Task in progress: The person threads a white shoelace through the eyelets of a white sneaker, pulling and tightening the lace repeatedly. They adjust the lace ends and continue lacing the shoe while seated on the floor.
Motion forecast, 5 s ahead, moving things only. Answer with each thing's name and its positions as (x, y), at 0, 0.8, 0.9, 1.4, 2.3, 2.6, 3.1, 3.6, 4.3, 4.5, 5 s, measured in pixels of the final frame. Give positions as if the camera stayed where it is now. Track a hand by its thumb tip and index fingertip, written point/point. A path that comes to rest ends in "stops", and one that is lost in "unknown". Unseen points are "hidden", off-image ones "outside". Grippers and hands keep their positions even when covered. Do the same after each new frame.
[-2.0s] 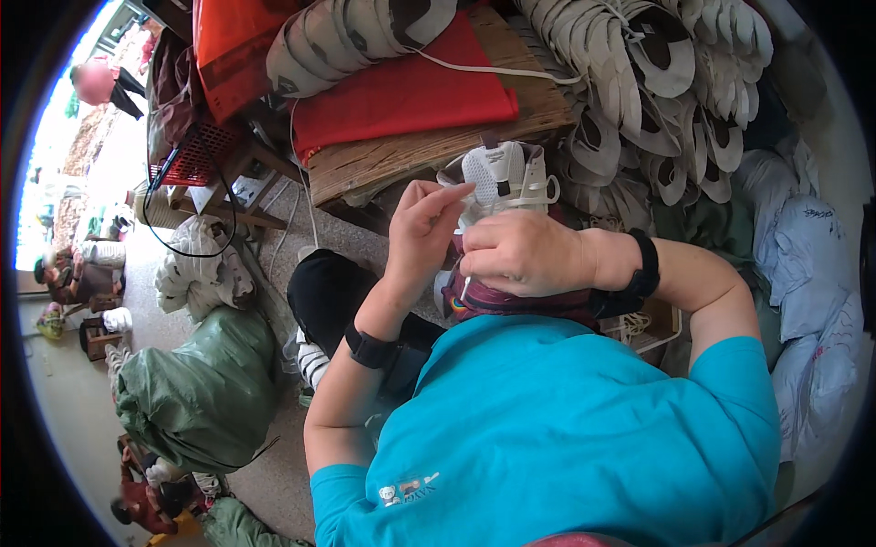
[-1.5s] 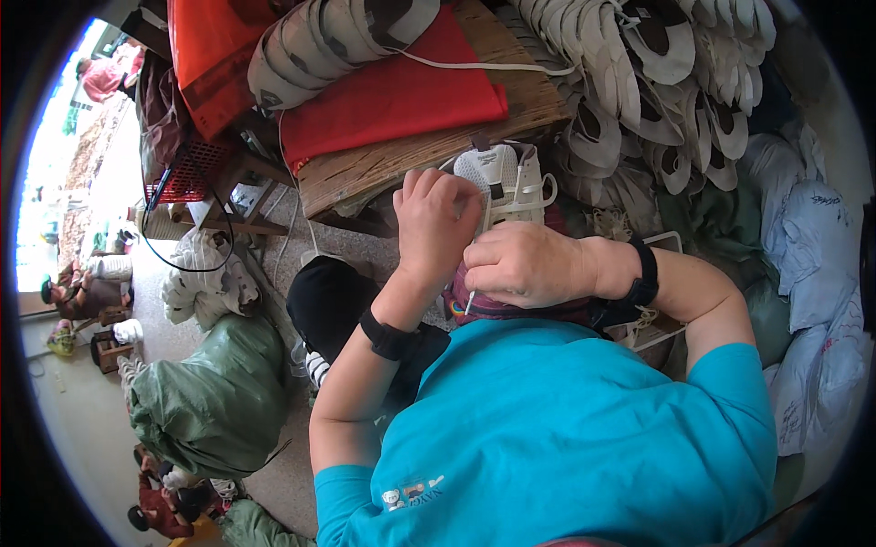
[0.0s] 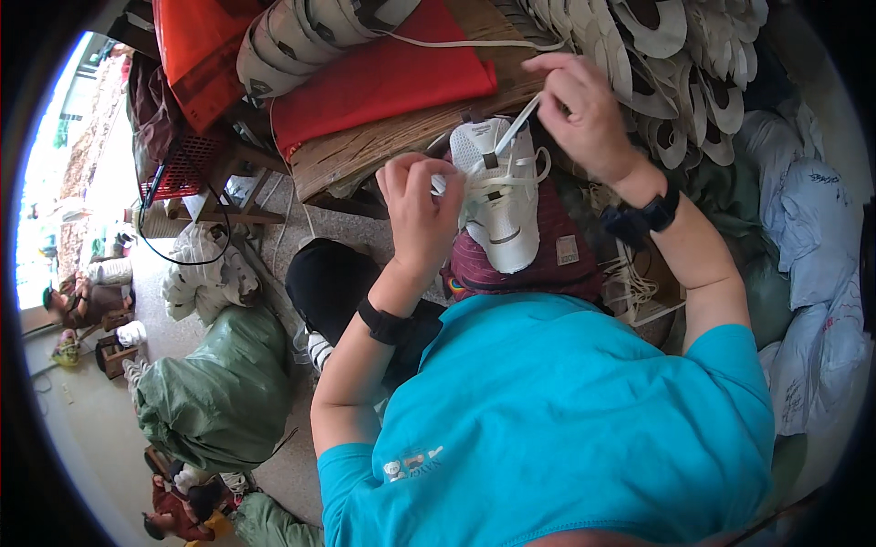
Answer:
white shoelace: (504, 161) (492, 172) (491, 178) (486, 177) (487, 180) (490, 179) (490, 174) (483, 169) (490, 179) stops
left hand: (460, 181)/(451, 171) (373, 186)/(368, 172) (433, 200)/(436, 185) (447, 182)/(445, 176) (450, 192)/(447, 183) (460, 188)/(453, 184) (455, 172)/(444, 161) (368, 180)/(370, 174) (474, 177)/(462, 167) (470, 180)/(455, 166) (454, 194)/(441, 208)
right hand: (545, 97)/(549, 96) (606, 89)/(606, 75) (563, 106)/(558, 86) (518, 156)/(515, 143) (505, 144)/(503, 137) (514, 152)/(512, 149) (532, 134)/(542, 149) (541, 124)/(547, 135) (506, 155)/(510, 149) (505, 158)/(504, 143) (511, 138)/(526, 159)

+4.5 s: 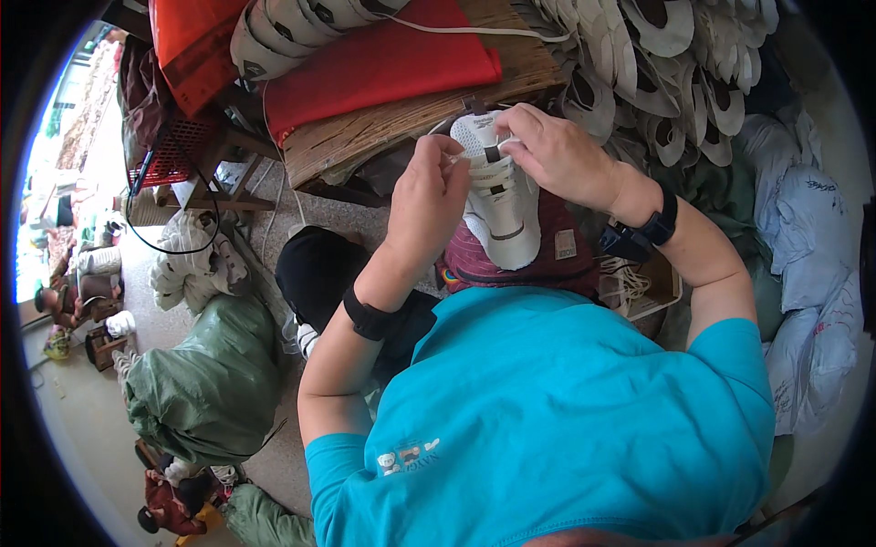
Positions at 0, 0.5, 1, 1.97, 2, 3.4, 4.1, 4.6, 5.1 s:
left hand: (470, 170)/(455, 155) (452, 184)/(438, 198) (346, 162)/(350, 144) (277, 206)/(274, 185) (294, 197)/(290, 174) (441, 171)/(451, 184) (443, 169)/(444, 156) (447, 129)/(449, 132) (430, 105)/(441, 104)
right hand: (507, 149)/(507, 133) (513, 129)/(528, 151) (553, 136)/(555, 132) (643, 123)/(634, 113) (627, 121)/(618, 110) (518, 141)/(518, 126) (515, 141)/(521, 137) (489, 120)/(495, 133) (456, 95)/(450, 105)

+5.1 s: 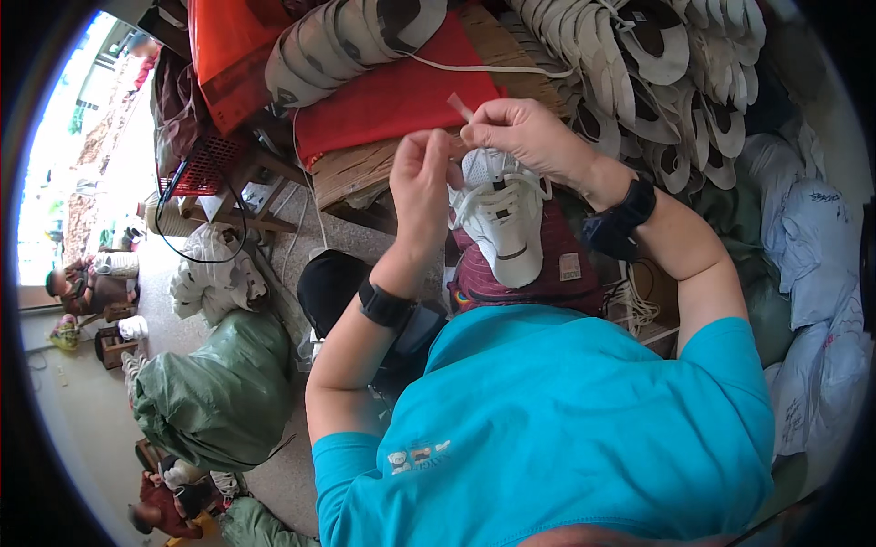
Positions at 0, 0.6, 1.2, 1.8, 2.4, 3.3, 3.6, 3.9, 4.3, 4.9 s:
white shoelace: (493, 197) (494, 184) (491, 190) (510, 186) (499, 185) (504, 170) (493, 185) (503, 185) (493, 191) (494, 188)
left hand: (446, 138)/(456, 137) (373, 174)/(385, 174) (439, 193)/(443, 199) (461, 188)/(452, 189) (458, 189)/(456, 170) (452, 145)/(451, 142) (436, 187)/(434, 181) (486, 191)/(475, 181) (435, 213)/(429, 211) (444, 267)/(434, 268)
right hand: (468, 130)/(463, 138) (570, 85)/(562, 72) (533, 160)/(536, 154) (529, 160)/(524, 157) (533, 163)/(532, 154) (488, 112)/(491, 115) (518, 142)/(519, 136) (511, 169)/(514, 157) (538, 182)/(543, 174) (515, 166)/(516, 158)

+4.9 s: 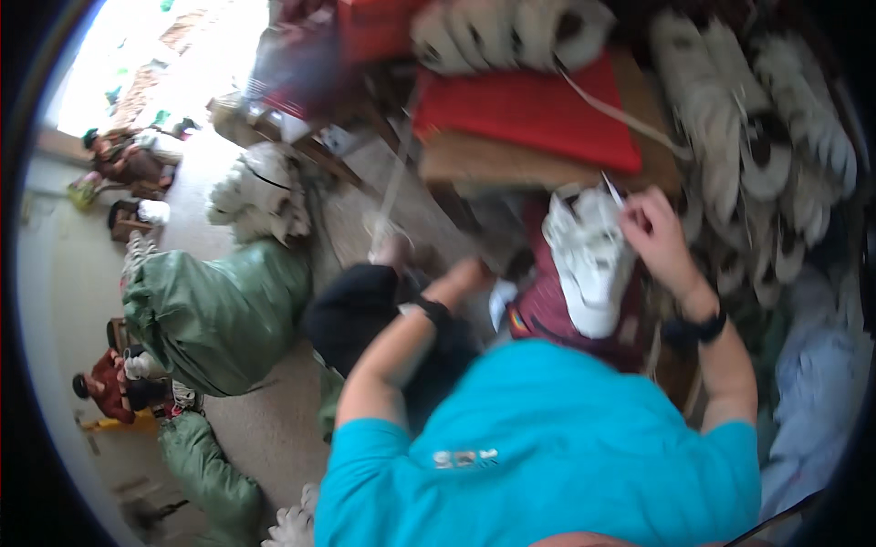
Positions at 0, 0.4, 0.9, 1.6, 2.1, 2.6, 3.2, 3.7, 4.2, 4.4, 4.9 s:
white sneaker upper: (590, 264) (599, 258) (595, 262) (591, 350) (591, 350) (582, 343) (580, 326) (577, 334) stops
white sneaker upper: (508, 287) (513, 264) (377, 379) (619, 295) (628, 304) (616, 299) (592, 287) (589, 309) stops
left hand: (498, 277)/(486, 273) (505, 280)/(504, 279) (432, 282)/(430, 269) (534, 205)/(529, 176) (603, 193)/(591, 153) (580, 198)/(572, 165) (539, 181)/(551, 184) (525, 208)/(544, 213) (521, 176)/(538, 178) (494, 168)/(501, 167) (476, 159)/(478, 165)
right hand: (626, 221)/(630, 215) (630, 217)/(634, 217) (626, 209)/(627, 211) (651, 213)/(624, 203) (663, 203)/(655, 192) (614, 184)/(618, 165) (615, 188)/(631, 170) (558, 130)/(546, 126) (545, 119)/(536, 118) (516, 145)/(503, 146) (484, 340)/(425, 292)

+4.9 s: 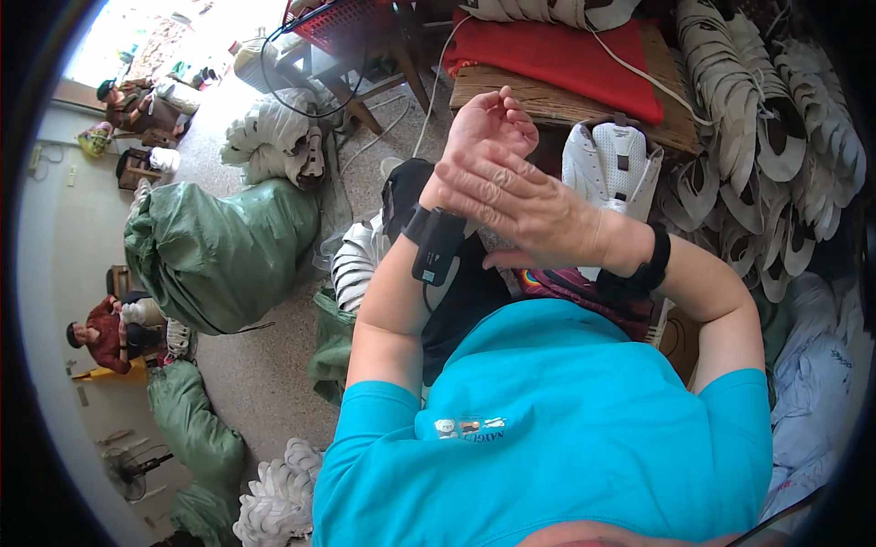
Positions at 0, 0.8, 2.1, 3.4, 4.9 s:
left hand: (502, 92)/(504, 94) (505, 64)/(511, 67) (615, 140)/(625, 158) (590, 133)/(614, 160) (581, 119)/(611, 146)
right hand: (499, 260)/(446, 190) (501, 175)/(457, 148) (567, 37)/(559, 30) (569, 9)/(561, 14) (563, 34)/(560, 25)

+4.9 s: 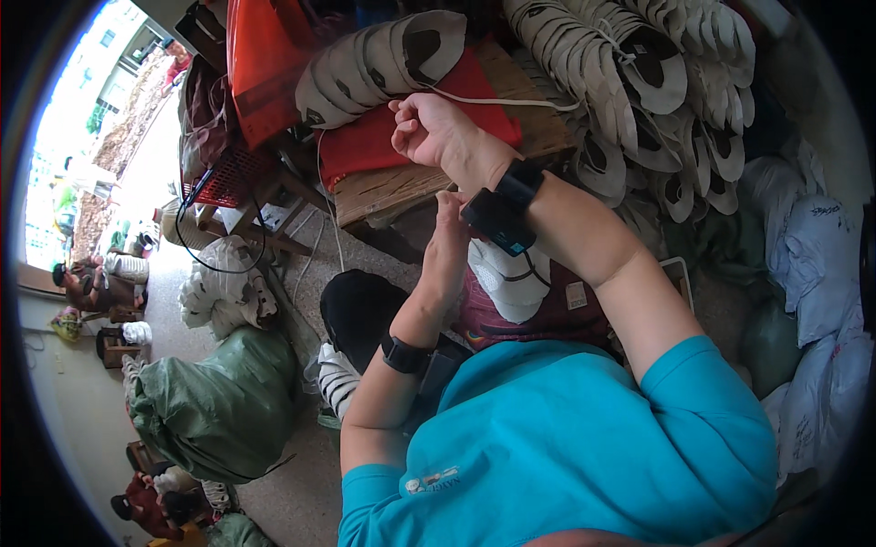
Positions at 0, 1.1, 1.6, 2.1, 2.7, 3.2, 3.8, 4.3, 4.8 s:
white sneaker upper: (508, 271) (508, 271) (507, 239) (517, 244) (507, 232) (519, 229) (513, 226) (491, 249) (497, 250)
white shoelace: hidden hidden hidden hidden hidden hidden hidden (504, 191) (480, 206)
left hand: (441, 191)/(485, 192) (432, 240)/(440, 240) (496, 213)/(451, 186) (501, 226)/(454, 188) (485, 220)/(441, 183) (516, 223)/(463, 178) (524, 227)/(462, 189) (468, 207)/(469, 173) (483, 216)/(493, 220)
right hand: (400, 111)/(395, 104) (526, 152)/(523, 145) (517, 180)/(513, 167) (512, 184)/(516, 159) (643, 292)/(639, 293) (637, 295)/(643, 291) (622, 243)/(623, 248) (509, 189)/(512, 189) (487, 203)/(492, 201)

